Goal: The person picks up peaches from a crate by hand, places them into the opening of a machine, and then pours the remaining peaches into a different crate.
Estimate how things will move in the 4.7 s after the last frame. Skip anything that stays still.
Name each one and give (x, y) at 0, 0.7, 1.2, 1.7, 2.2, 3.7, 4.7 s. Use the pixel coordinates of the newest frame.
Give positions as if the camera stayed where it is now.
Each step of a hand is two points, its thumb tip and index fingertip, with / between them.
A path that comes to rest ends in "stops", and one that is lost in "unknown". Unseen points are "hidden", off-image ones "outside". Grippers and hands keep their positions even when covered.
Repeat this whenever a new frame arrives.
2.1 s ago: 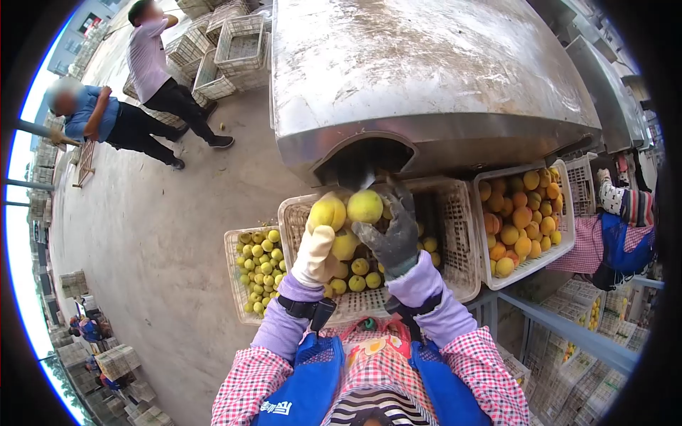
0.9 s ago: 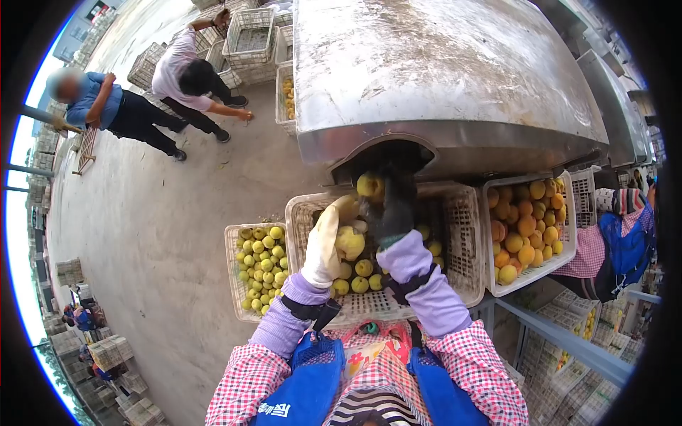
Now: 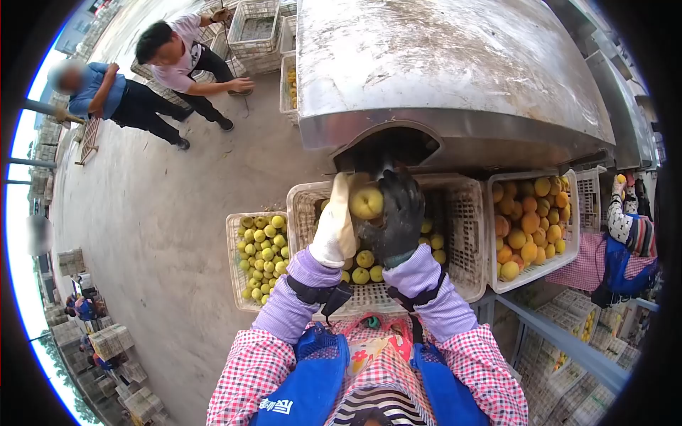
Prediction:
yellow-green peach: hidden hidden (398, 228) (393, 200) hidden hidden hidden
yellow-green peach: hidden hidden (374, 216) (355, 201) (349, 206) hidden hidden
yellow-green peach: hidden hidden (378, 245) (367, 235) (351, 241) (371, 208) hidden
left hand: (342, 183)/(368, 177) (368, 235)/(367, 212) (382, 222)/(375, 205) (369, 209)/(353, 177) (333, 204)/(346, 185) (349, 198)/(370, 190) (412, 215)/(412, 202)
right hand: (354, 216)/(382, 180) (424, 221)/(425, 211) (396, 231)/(398, 215) (379, 213)/(410, 179) (364, 170)/(385, 133) (367, 230)/(393, 187) (438, 248)/(440, 248)

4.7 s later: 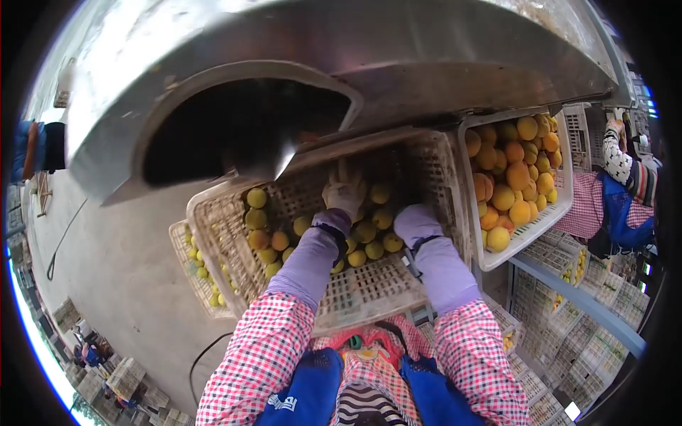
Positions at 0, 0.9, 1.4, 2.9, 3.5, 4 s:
yellow-orange peach: hidden (243, 260) (225, 247) hidden hidden hidden
yellow-green peach: hidden hidden hidden hidden (331, 267) (299, 260)
yellow-green peach: hidden hidden hidden hidden (277, 266) (238, 273)
yellow-green peach: hidden hidden hidden hidden (287, 325) (261, 336)
left hand: (361, 186)/(359, 168) (237, 252)/(236, 209) (191, 241)/(211, 208) (272, 200)/(259, 193) (261, 283)/(276, 226) (221, 295)/(234, 224)
right hand: (403, 221)/(406, 219) (262, 227)/(301, 162) (199, 161)/(239, 95) (362, 228)/(370, 225) (321, 302)/(336, 233) (290, 289)/(307, 219)

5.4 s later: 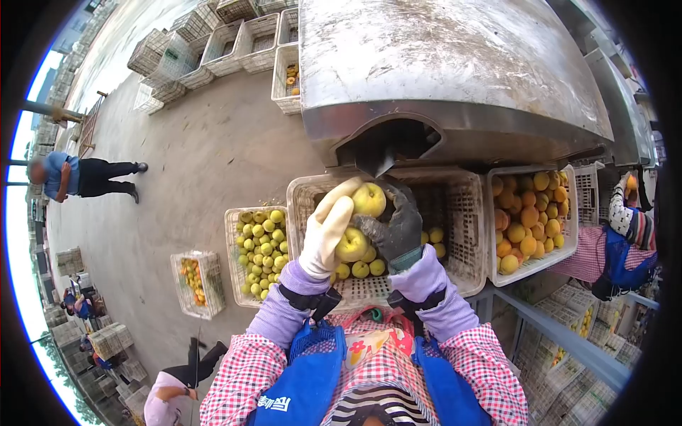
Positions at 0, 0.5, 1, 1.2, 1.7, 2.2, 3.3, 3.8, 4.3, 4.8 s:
yellow-green peach: (351, 244) (343, 226) (370, 156) hidden hidden hidden hidden hidden hidden hidden
yellow-green peach: hidden hidden hidden hidden hidden (362, 215) (374, 160) hidden hidden hidden
yellow-orange peach: hidden hidden hidden hidden hidden (359, 246) (343, 222) (371, 218) hidden hidden
left hand: (361, 225)/(356, 188) (350, 219)/(335, 182) (305, 208)/(318, 200) (317, 209)/(317, 205) (342, 201)/(333, 191) (367, 225)/(363, 200) (330, 188)/(350, 183) (363, 186)/(366, 168) (321, 212)/(317, 205) (354, 241)/(342, 228)
right hand: (356, 219)/(380, 182) (358, 159)/(384, 125) (361, 157)/(371, 145) (364, 138)/(375, 123) (393, 249)/(391, 236) (371, 252)/(394, 208) (365, 169)/(388, 140) (360, 239)/(380, 197) (362, 131)/(376, 112) (376, 247)/(376, 243)

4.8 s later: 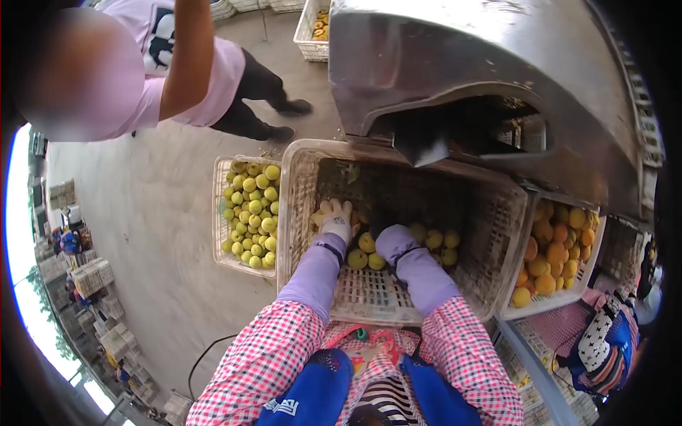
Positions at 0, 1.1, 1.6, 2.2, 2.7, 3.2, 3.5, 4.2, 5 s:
yellow-orange peach: hidden (377, 227) (384, 236) (438, 258) (439, 100) hidden hidden hidden hidden
yellow-green peach: hidden (365, 292) (350, 301) (392, 323) (360, 250) (415, 228) (421, 134) hidden hidden
left hand: (358, 227)/(347, 207) (388, 235)/(374, 192) (350, 229)/(388, 200) (430, 272)/(443, 227) (345, 201)/(357, 164) (384, 199)/(424, 195) (327, 192)/(343, 187) (358, 240)/(363, 229) (396, 241)/(409, 191)
right hand: (382, 239)/(384, 235) (426, 187)/(468, 145) (397, 220)/(436, 151) (412, 270)/(462, 229) (409, 149)/(445, 119) (387, 256)/(456, 204) (409, 133)/(441, 104) (417, 246)/(425, 237) (418, 213)/(496, 177)

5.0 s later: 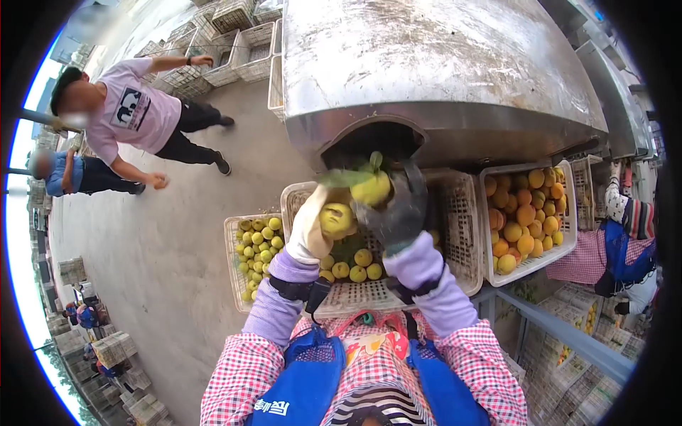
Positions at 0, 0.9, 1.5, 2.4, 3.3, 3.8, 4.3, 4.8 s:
white plastic crate: (382, 242) (382, 242) (382, 242) (382, 242) (372, 292) (327, 386) (278, 409) (278, 411)
yellow-green peach: (337, 219) (367, 220) hidden hidden hidden hidden hidden hidden
left hand: (347, 217)/(351, 191) (348, 208)/(371, 206) (328, 214)/(324, 199) (387, 253)/(385, 234) (306, 358)/(302, 353) outside outside outside
right hand: (356, 200)/(389, 165) (358, 240)/(376, 202) (360, 155)/(378, 135) (423, 243)/(425, 232) (468, 285)/(467, 272) (384, 331)/(379, 319) (297, 361)/(289, 351) (316, 383)/(307, 370)

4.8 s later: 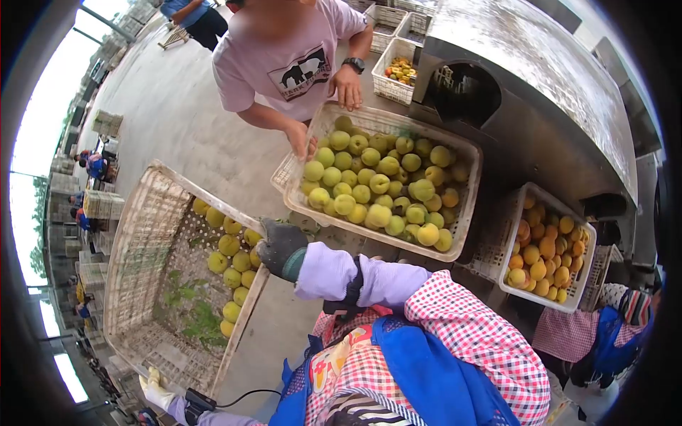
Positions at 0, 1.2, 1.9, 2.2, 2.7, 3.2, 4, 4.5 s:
white plastic crate: (192, 282) (378, 372) (408, 367) (378, 370) (273, 291) (219, 236) (329, 116) (329, 116)
left hand: (152, 371)/(142, 367) outside unknown
right hand: (260, 244)/(261, 228) (438, 275)/(434, 263) (444, 287)/(440, 274) (439, 290)/(435, 276) (471, 205)/(473, 195) (446, 179)/(445, 173) (489, 240)/(497, 232) (499, 263)/(502, 260)

